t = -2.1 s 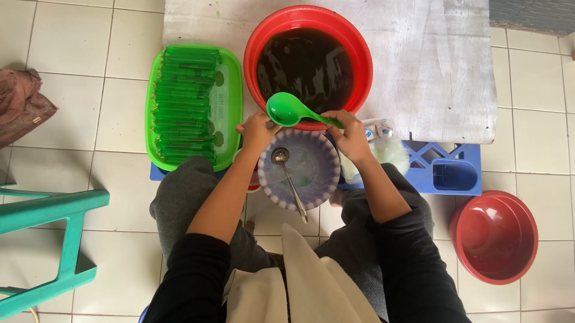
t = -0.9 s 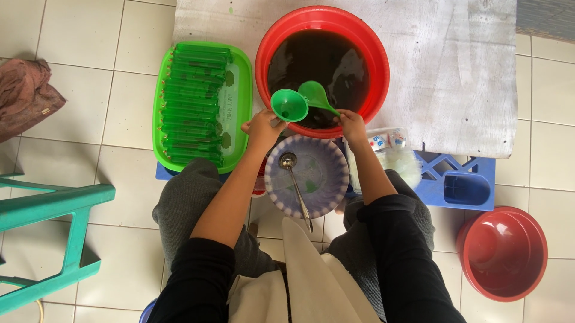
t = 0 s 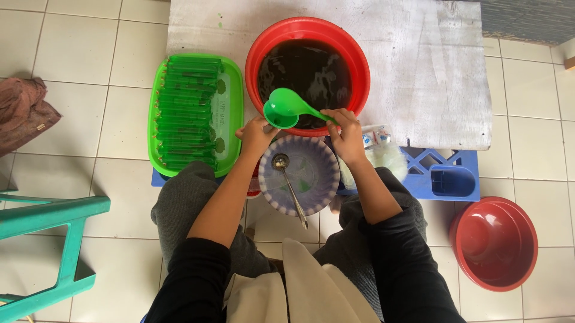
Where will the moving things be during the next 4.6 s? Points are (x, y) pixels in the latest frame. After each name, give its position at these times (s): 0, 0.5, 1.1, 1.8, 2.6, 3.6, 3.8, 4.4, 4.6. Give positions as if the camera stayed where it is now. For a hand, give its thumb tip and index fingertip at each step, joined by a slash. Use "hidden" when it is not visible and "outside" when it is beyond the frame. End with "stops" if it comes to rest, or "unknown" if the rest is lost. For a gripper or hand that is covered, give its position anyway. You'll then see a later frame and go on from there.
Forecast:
green plastic ladle: (295, 103) (311, 109) (301, 101) (294, 105) (313, 105) (304, 88) (296, 103) (313, 106) (309, 118)
right hand: (329, 122)/(321, 113) (330, 119)/(328, 116) (323, 117)/(317, 114) (329, 123)/(319, 116) (334, 117)/(331, 115) (336, 112)/(327, 105) (330, 122)/(321, 114) (333, 121)/(330, 118) (325, 126)/(324, 125)

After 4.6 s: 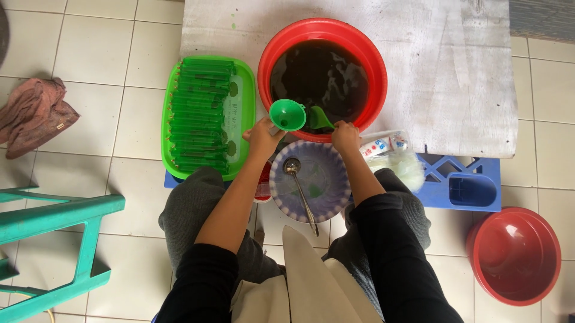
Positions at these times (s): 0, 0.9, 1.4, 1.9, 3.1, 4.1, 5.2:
green plastic ladle: (320, 119) (313, 81) (311, 98) (333, 106) (301, 110) (318, 121) (304, 113)
right hand: (337, 128)/(335, 127) (343, 107)/(334, 100) (346, 124)/(338, 115) (351, 122)/(349, 120) (336, 126)/(327, 118) (335, 127)/(332, 125) (337, 131)/(327, 122)

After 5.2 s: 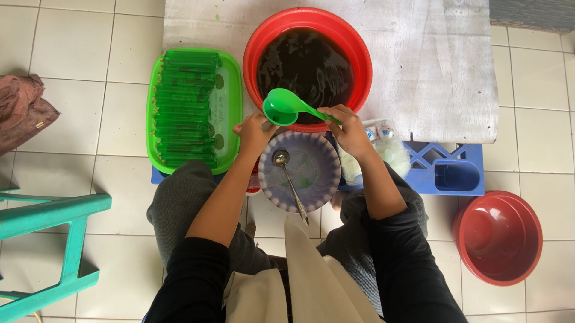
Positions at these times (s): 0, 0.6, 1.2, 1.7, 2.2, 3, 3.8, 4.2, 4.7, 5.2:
green plastic ladle: (293, 103) (317, 108) (304, 89) (297, 89) (313, 81) (304, 118) (300, 164) stops
green plastic funnel: (279, 111) (279, 107) (280, 105) (279, 108) (278, 107) (271, 97) (284, 109) (307, 126) (317, 148) (305, 158)
clear plastic ice-pop sleeve with green liquid: hidden hidden hidden hidden hidden (267, 125) (277, 142) (280, 141) (284, 139) (286, 139)
left hand: (277, 123)/(276, 118) (277, 121)/(276, 115) (277, 118)/(275, 114) (276, 120)/(274, 115) (275, 120)/(274, 116) (269, 114)/(267, 111) (284, 127)/(283, 123) (298, 139)/(299, 136) (286, 136)/(291, 130) (291, 130)/(289, 123)
right hand: (327, 121)/(317, 112) (337, 118)/(332, 116) (329, 107)/(322, 103) (333, 111)/(322, 103) (342, 107)/(336, 99) (328, 128)/(327, 126) (308, 166)/(319, 149) (315, 148)/(315, 145) (322, 155)/(324, 150) (308, 162)/(309, 150)

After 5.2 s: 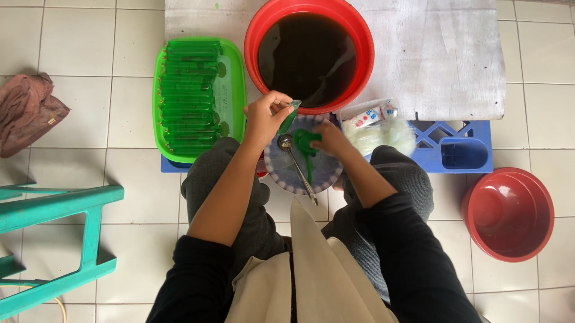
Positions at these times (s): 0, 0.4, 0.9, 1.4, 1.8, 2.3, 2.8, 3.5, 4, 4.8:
clear plastic ice-pop sleeve with green liquid: (288, 118) (298, 111) (298, 98) (297, 96) (297, 97) (298, 96) (300, 96) (278, 115) (217, 141) (189, 130)
left hand: (293, 109)/(291, 102) (301, 103)/(304, 100) (275, 68)/(297, 78) (283, 65)/(295, 75) (288, 68)/(298, 77) (290, 65)/(295, 76) (296, 68)/(298, 77) (281, 108)/(283, 104) (220, 127)/(221, 127) (192, 122)/(194, 121)
right hand: (312, 145)/(312, 133) (305, 104)/(306, 100) (306, 85)/(305, 85) (306, 81)/(306, 82) (308, 80)/(308, 81) (309, 81)/(308, 82) (311, 81)/(311, 83) (282, 106)/(281, 104) (263, 145)/(260, 141) (265, 148)/(265, 150)

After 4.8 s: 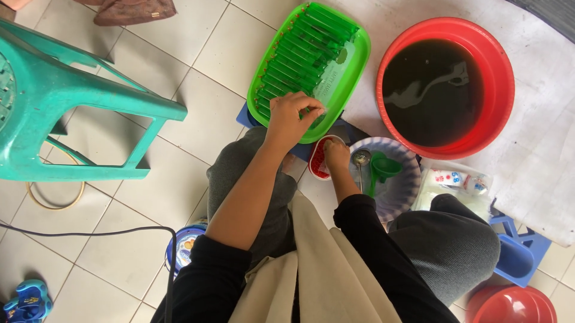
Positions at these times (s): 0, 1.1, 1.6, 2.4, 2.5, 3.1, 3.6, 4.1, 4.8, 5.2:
clear plastic ice-pop sleeve with green liquid: (312, 115) (324, 135) (354, 159) (390, 174) (397, 171) (429, 139) (423, 135) (413, 148) (383, 177) (383, 184)
left hand: (321, 109)/(322, 109) (335, 133)/(334, 135) (360, 164)/(355, 163) (403, 153)/(407, 155) (409, 154)/(414, 154) (435, 132)/(431, 137) (430, 126)/(424, 131) (411, 147)/(419, 143) (392, 171)/(393, 171) (393, 183)/(403, 179)
right hand: (328, 148)/(327, 149) (337, 139)/(338, 137) (367, 159)/(361, 154) (411, 171)/(414, 172) (418, 166)/(420, 167) (438, 139)/(439, 140) (433, 132)/(435, 132) (424, 149)/(425, 149) (392, 169)/(395, 166) (384, 176)/(393, 174)

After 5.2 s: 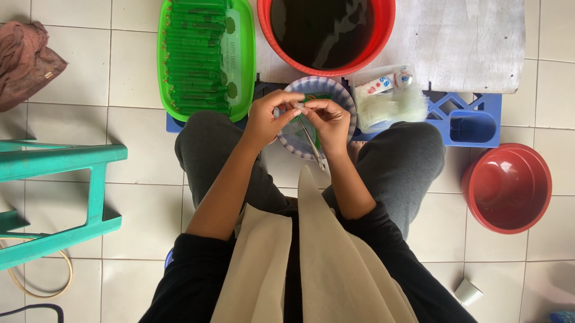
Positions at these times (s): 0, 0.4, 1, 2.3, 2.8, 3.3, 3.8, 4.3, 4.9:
clear plastic ice-pop sleeve with green liquid: (297, 114) (295, 129) (298, 125) (321, 78) (320, 78) (299, 118) (306, 139) (308, 139) (300, 143)
left hand: (301, 108)/(304, 99) (307, 120)/(310, 121) (304, 84)/(304, 78) (327, 24)/(332, 23) (333, 19)/(332, 27) (297, 64)/(300, 64) (312, 94)/(315, 96) (313, 98)/(316, 99) (316, 97)/(317, 99)
right hand: (298, 107)/(304, 101) (321, 110)/(309, 110) (305, 141)/(288, 148) (317, 90)/(323, 100) (313, 92)/(315, 100) (294, 129)/(296, 131) (299, 142)/(289, 144) (295, 142)/(297, 138) (304, 127)/(301, 125)

